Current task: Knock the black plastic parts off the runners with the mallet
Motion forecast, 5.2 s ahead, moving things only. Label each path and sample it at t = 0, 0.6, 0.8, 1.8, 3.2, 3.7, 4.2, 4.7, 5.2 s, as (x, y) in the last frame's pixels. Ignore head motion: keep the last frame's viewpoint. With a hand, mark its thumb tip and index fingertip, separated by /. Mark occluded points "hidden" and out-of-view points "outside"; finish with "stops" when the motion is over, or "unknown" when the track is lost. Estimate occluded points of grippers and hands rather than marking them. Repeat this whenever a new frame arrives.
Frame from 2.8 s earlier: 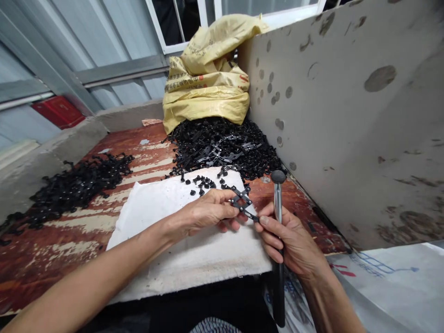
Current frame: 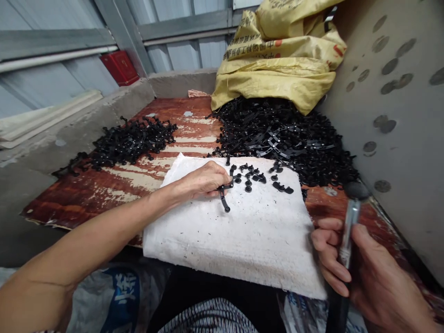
mallet with yellow and black tips: (345, 254) (288, 186) (269, 187) (297, 185) (301, 227) (316, 241) (316, 240) (316, 239) (302, 222)
black plastic scissor linkage: (222, 191) (220, 188) (220, 188) (220, 189) (231, 191) (234, 188) stops
left hand: (230, 181)/(224, 189) (228, 181)/(221, 187) (227, 181)/(221, 187) (227, 182)/(217, 185) (242, 188)/(235, 190) (239, 184)/(238, 186) (239, 184)/(238, 185) (241, 184)/(238, 183) (242, 184)/(236, 181)
right hand: (345, 221)/(320, 227) (281, 188)/(263, 157) (273, 189)/(253, 165) (281, 185)/(260, 154) (273, 201)/(283, 212) (291, 211)/(291, 222) (290, 210)/(291, 222) (291, 212)/(289, 221) (291, 211)/(279, 191)

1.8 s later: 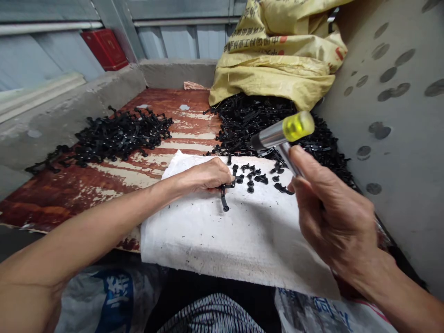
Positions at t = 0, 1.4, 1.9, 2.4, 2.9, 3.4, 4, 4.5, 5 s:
mallet with yellow and black tips: (307, 190) (308, 229) (320, 242) (320, 241) (319, 240) (305, 224) (300, 215) (335, 217) (317, 217)
black plastic scissor linkage: (223, 190) (235, 193) (237, 189) (237, 188) (237, 188) (237, 187) (238, 185) (238, 185) (237, 189)
left hand: (229, 182)/(221, 186) (245, 189)/(240, 191) (242, 185)/(242, 187) (242, 184)/(242, 185) (243, 184)/(241, 184) (245, 184)/(239, 182) (244, 183)/(238, 181) (247, 185)/(241, 183) (244, 180)/(240, 184)
right hand: (290, 188)/(269, 157) (281, 204)/(288, 214) (296, 213)/(294, 223) (295, 213)/(293, 223) (295, 214)/(292, 222) (296, 213)/(282, 192) (298, 213)/(277, 182) (310, 210)/(292, 175) (302, 213)/(287, 187)

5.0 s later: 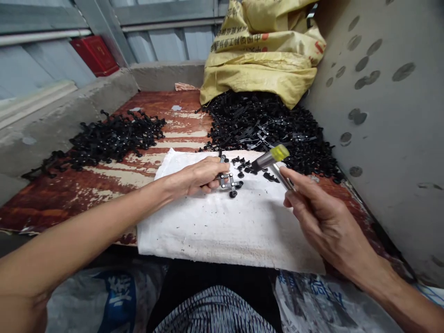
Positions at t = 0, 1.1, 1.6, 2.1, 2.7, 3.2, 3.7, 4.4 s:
mallet with yellow and black tips: (298, 199) (300, 217) (300, 217) (301, 217) (300, 217) (294, 189) (276, 185) (282, 210)
black plastic scissor linkage: (226, 180) (231, 189) (229, 187) (230, 186) (229, 187) (229, 187) (228, 186) (241, 202)
left hand: (233, 171)/(229, 174) (238, 175)/(236, 185) (237, 176)/(228, 184) (237, 175)/(231, 182) (238, 176)/(228, 182) (238, 175)/(229, 182) (236, 176)/(226, 182) (247, 185)/(232, 195)
right hand: (285, 196)/(272, 174) (285, 201)/(277, 181) (286, 201)/(277, 181) (286, 201)/(277, 180) (286, 201)/(277, 181) (281, 185)/(267, 159) (277, 184)/(258, 161) (257, 184)/(263, 189)

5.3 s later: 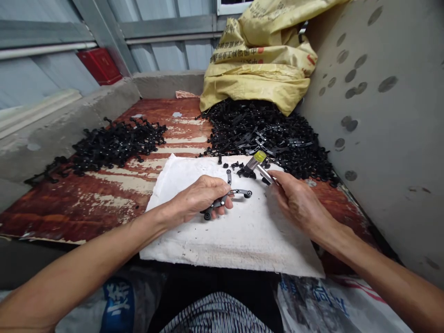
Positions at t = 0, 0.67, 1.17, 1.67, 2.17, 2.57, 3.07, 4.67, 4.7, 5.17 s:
mallet with yellow and black tips: (283, 194) (302, 227) (302, 226) (301, 224) (302, 224) (301, 225) (295, 190) (311, 195) (311, 200) (287, 231)
black plastic scissor linkage: (226, 195) (232, 193) (233, 191) (236, 188) (236, 188) (231, 185) (229, 188) (228, 187) (227, 186) (208, 187)
left hand: (233, 186)/(231, 203) (239, 187)/(240, 193) (241, 187)/(242, 191) (246, 186)/(242, 190) (248, 188)/(242, 191) (241, 186)/(237, 187) (240, 186)/(235, 190) (238, 186)/(235, 187) (238, 186)/(234, 187) (216, 182)/(210, 186)
right hand: (272, 187)/(263, 181) (280, 194)/(277, 192) (283, 196)/(276, 192) (285, 197)/(277, 192) (285, 198)/(277, 192) (284, 198)/(273, 192) (285, 185)/(270, 159) (296, 181)/(289, 158) (295, 182)/(289, 160) (273, 206)/(268, 196)

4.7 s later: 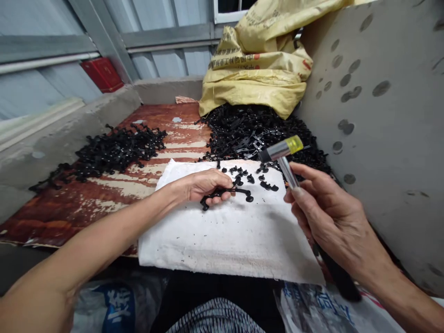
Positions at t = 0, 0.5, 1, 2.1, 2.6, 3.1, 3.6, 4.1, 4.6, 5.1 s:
mallet with yellow and black tips: (305, 205) (283, 237) (275, 228) (288, 245) (295, 247) (293, 243) (295, 241) stops
black plastic scissor linkage: (224, 191) (205, 193) hidden hidden hidden hidden hidden hidden hidden hidden
black plastic scissor linkage: hidden hidden hidden (245, 227) (259, 218) (257, 221) (257, 223) (260, 222) stops
left hand: (235, 191)/(230, 192) (212, 189)/(207, 192) (177, 139)/(173, 136) (231, 212)/(239, 215) (261, 209)/(254, 215) (259, 213)/(248, 221) (238, 185)/(239, 169) (223, 206)/(229, 197) (214, 195)/(224, 190) (210, 188)/(217, 185)
right hand: (290, 188)/(284, 166) (268, 212)/(265, 201) (266, 213)/(263, 202) (273, 212)/(275, 214) (279, 214)/(287, 221) stops

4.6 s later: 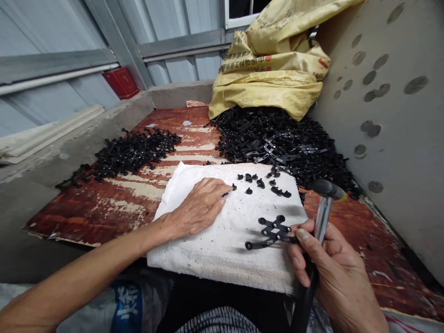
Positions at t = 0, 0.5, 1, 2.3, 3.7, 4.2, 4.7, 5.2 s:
mallet with yellow and black tips: (315, 252) (315, 253) (315, 252) (321, 252) (324, 255) (325, 255) (329, 266) (318, 272)
black plastic scissor linkage: (272, 233) (273, 233) (273, 234) (278, 234) (280, 233) (280, 235) (279, 240) (273, 242)
left hand: (223, 199)/(233, 194) (219, 192)/(226, 189) (243, 181)/(243, 182) (248, 194)/(256, 190) (247, 173)/(253, 176) (261, 186)/(268, 190) (267, 222)/(268, 231) (263, 242)/(269, 244)
right hand: (296, 225)/(301, 231) (294, 224)/(301, 230) (295, 225)/(301, 229) (303, 225)/(304, 233) (304, 223)/(306, 232) (305, 225)/(307, 235) (307, 233)/(309, 240) (301, 236)/(303, 243)

